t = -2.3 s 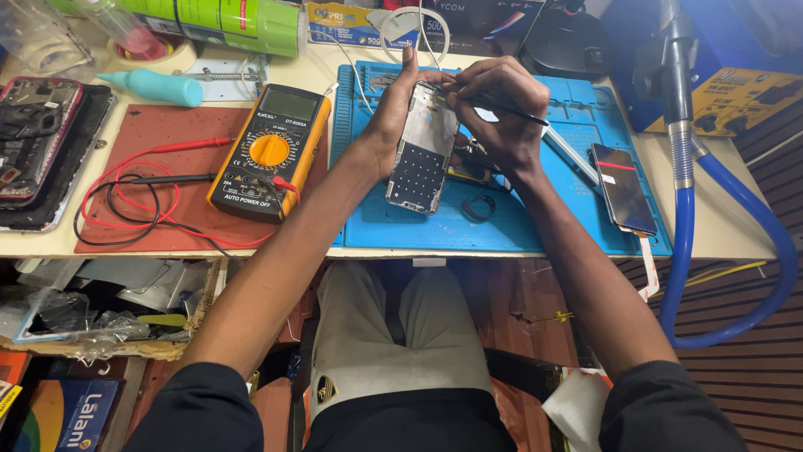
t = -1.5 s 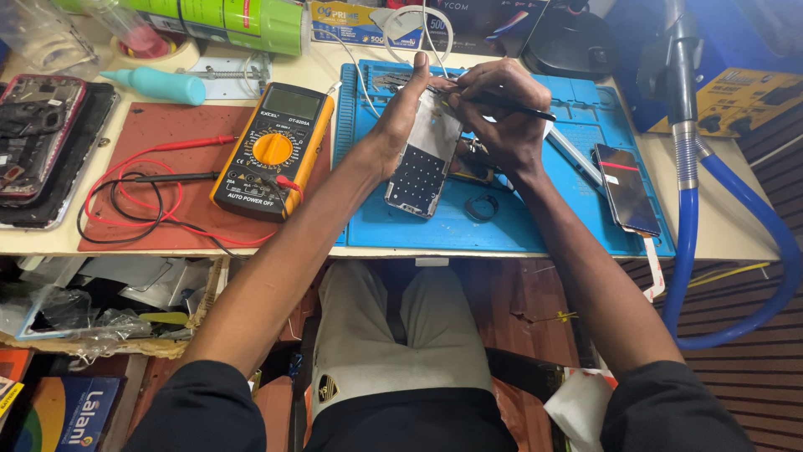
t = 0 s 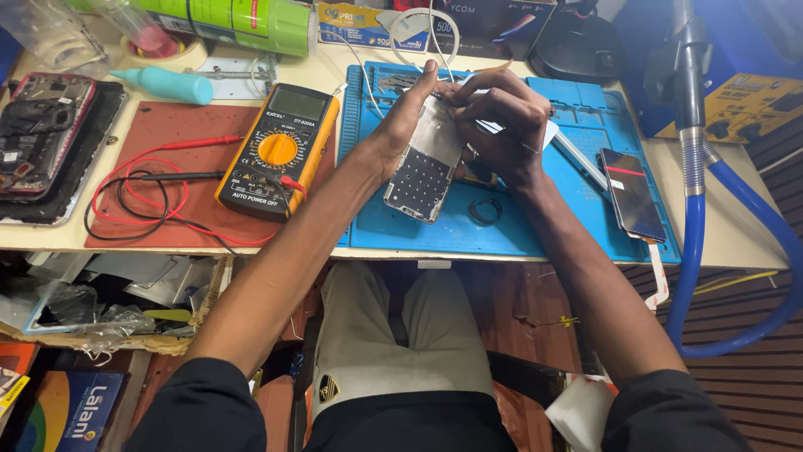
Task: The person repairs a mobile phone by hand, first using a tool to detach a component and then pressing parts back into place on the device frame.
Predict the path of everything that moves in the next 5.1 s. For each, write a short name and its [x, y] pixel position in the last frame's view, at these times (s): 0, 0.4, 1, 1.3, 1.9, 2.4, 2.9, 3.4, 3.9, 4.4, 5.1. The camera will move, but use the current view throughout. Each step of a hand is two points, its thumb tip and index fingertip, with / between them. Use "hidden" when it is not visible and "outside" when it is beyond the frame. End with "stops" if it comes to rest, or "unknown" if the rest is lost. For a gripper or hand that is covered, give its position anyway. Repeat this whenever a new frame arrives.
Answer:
silver and black phone frame: [427, 158] [426, 156] [431, 148] [432, 149] [432, 155] [432, 153] [433, 150] [433, 149] [432, 148] [434, 149] [438, 142]
left hand: [429, 60]/[472, 92] [427, 61]/[470, 92] [431, 75]/[461, 88] [436, 76]/[459, 87] [442, 83]/[438, 110] [442, 82]/[458, 99] [439, 86]/[445, 91] [438, 85]/[447, 91] [438, 84]/[446, 90] [438, 86]/[447, 89] [437, 77]/[443, 77]
right hand: [455, 116]/[467, 116] [454, 117]/[463, 117] [461, 109]/[471, 109] [464, 110]/[472, 107] [462, 115]/[469, 114] [461, 112]/[469, 111] [458, 115]/[466, 110] [456, 110]/[464, 111] [456, 107]/[464, 109] [460, 108]/[468, 110] [448, 100]/[452, 105]

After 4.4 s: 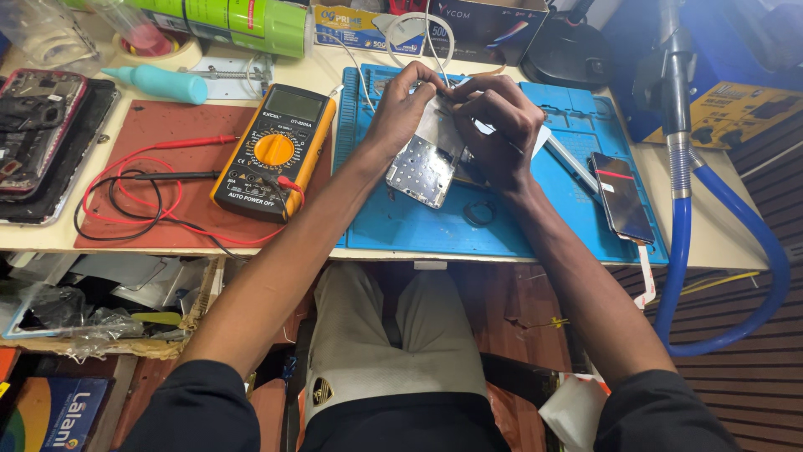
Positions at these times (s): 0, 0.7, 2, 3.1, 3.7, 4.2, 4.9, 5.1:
silver and black phone frame: [428, 151] [432, 144] [429, 151] [431, 146] [430, 148] [434, 155] [426, 167] [424, 168]
left hand: [432, 88]/[441, 91] [431, 79]/[437, 79] [432, 87]/[443, 87] [432, 85]/[452, 85] [429, 88]/[445, 88] [437, 88]/[437, 92] [442, 102]/[432, 98] [440, 105]/[432, 101]
right hand: [454, 110]/[462, 112] [443, 103]/[447, 107] [455, 107]/[461, 109] [456, 103]/[466, 106] [461, 102]/[468, 104] [465, 86]/[466, 78] [449, 120]/[456, 109] [448, 126]/[455, 112]

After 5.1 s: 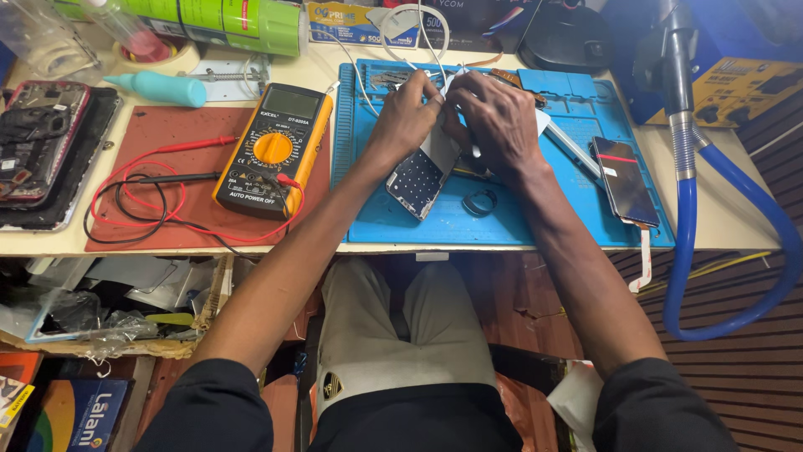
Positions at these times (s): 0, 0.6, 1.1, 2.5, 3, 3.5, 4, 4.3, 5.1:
silver and black phone frame: [425, 161] [429, 161] [427, 161] [427, 159] [432, 160] [429, 136] [419, 125] [425, 130] [448, 136]
thin black pry tool: hidden hidden hidden hidden hidden [528, 96] [514, 64] [522, 73] [493, 111]
left hand: [439, 97]/[431, 93] [440, 97]/[433, 90] [441, 97]/[434, 92] [443, 96]/[440, 97] [446, 97]/[442, 98] [428, 69]/[431, 84] [411, 55]/[440, 67] [387, 49]/[435, 65] [401, 63]/[451, 80]
right hand: [447, 118]/[454, 102] [448, 117]/[451, 103] [445, 119]/[454, 106] [451, 110]/[455, 99] [455, 102]/[461, 95] [497, 55]/[502, 72] [493, 63]/[495, 58] [486, 69]/[490, 59] [452, 100]/[457, 94]

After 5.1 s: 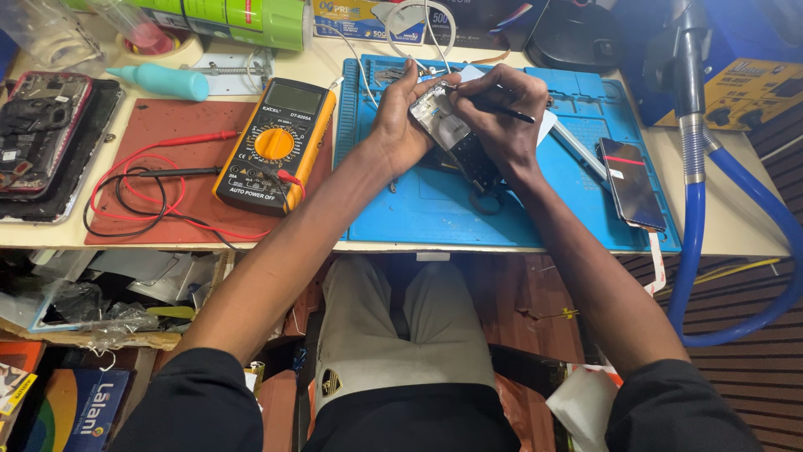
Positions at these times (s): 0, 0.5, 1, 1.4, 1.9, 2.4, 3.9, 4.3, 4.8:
thin black pry tool: [499, 108] [485, 117] [483, 116] [484, 113] [485, 120] [492, 112] [498, 115] hidden hidden
left hand: [407, 59]/[458, 78] [387, 59]/[449, 88] [382, 61]/[448, 90] [382, 59]/[447, 89] [386, 62]/[448, 91] [377, 59]/[453, 88] [377, 60]/[453, 81] [380, 58]/[445, 91] [387, 58]/[446, 90]
right hand: [459, 97]/[463, 91] [448, 104]/[452, 101] [444, 107]/[452, 107] [442, 103]/[450, 103] [447, 107]/[457, 107] [456, 102]/[465, 102] [456, 98]/[468, 97] [556, 87]/[571, 54] [569, 87]/[607, 47]

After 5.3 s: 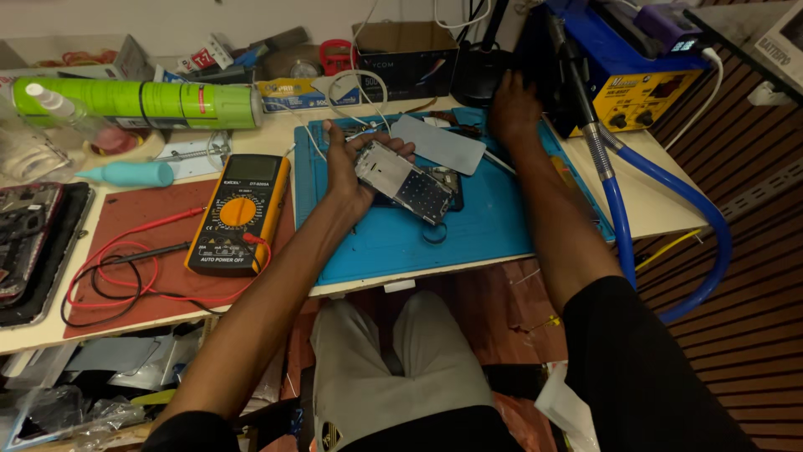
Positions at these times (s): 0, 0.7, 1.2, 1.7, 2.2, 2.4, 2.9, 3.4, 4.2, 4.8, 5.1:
silver and black phone frame: [404, 182] [402, 185] [401, 185] [398, 176] [399, 175] [400, 177] [401, 178] [400, 180] [392, 197] stops
thin black pry tool: hidden hidden hidden [438, 70] hidden hidden hidden outside [491, 56] [428, 122] [424, 133]
left hand: [321, 121]/[383, 138] [315, 124]/[390, 137] [313, 121]/[387, 137] [305, 116]/[377, 129] [307, 117]/[376, 130] [310, 118]/[377, 132] [313, 117]/[377, 134] [313, 119]/[377, 134] [307, 118]/[378, 139] [303, 115]/[370, 139] [304, 112]/[373, 138]
right hand: [497, 115]/[511, 72] [504, 111]/[518, 75] [503, 115]/[513, 78] [467, 87]/[442, 71] outside outside outside outside outside [449, 86]/[396, 124] [431, 98]/[392, 127]

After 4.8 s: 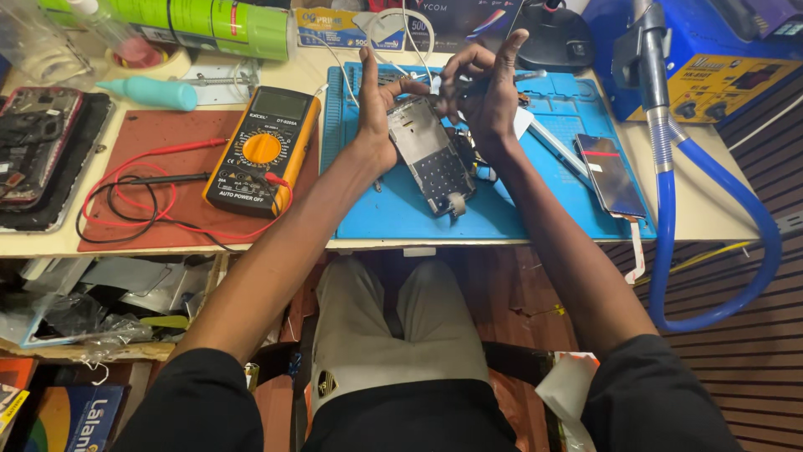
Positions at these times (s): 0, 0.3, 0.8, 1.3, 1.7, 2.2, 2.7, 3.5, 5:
silver and black phone frame: [429, 156] [429, 157] [422, 148] [419, 146] [420, 146] [421, 146] [420, 146] [441, 129] [447, 99]
thin black pry tool: [492, 80] [484, 92] [494, 87] [494, 90] [505, 90] [492, 92] [484, 99] [491, 98] hidden
left hand: [358, 52]/[421, 91] [359, 49]/[425, 91] [355, 51]/[436, 85] [348, 42]/[433, 78] [350, 44]/[433, 83] [351, 46]/[436, 82] [347, 51]/[430, 86] [414, 62]/[444, 78] [392, 70]/[413, 69]
right hand: [527, 42]/[455, 78] [503, 54]/[450, 81] [506, 47]/[469, 72] [452, 90]/[461, 79] [460, 83]/[467, 77] [448, 95]/[455, 82] [443, 100]/[449, 92] [447, 91]/[453, 88] unknown

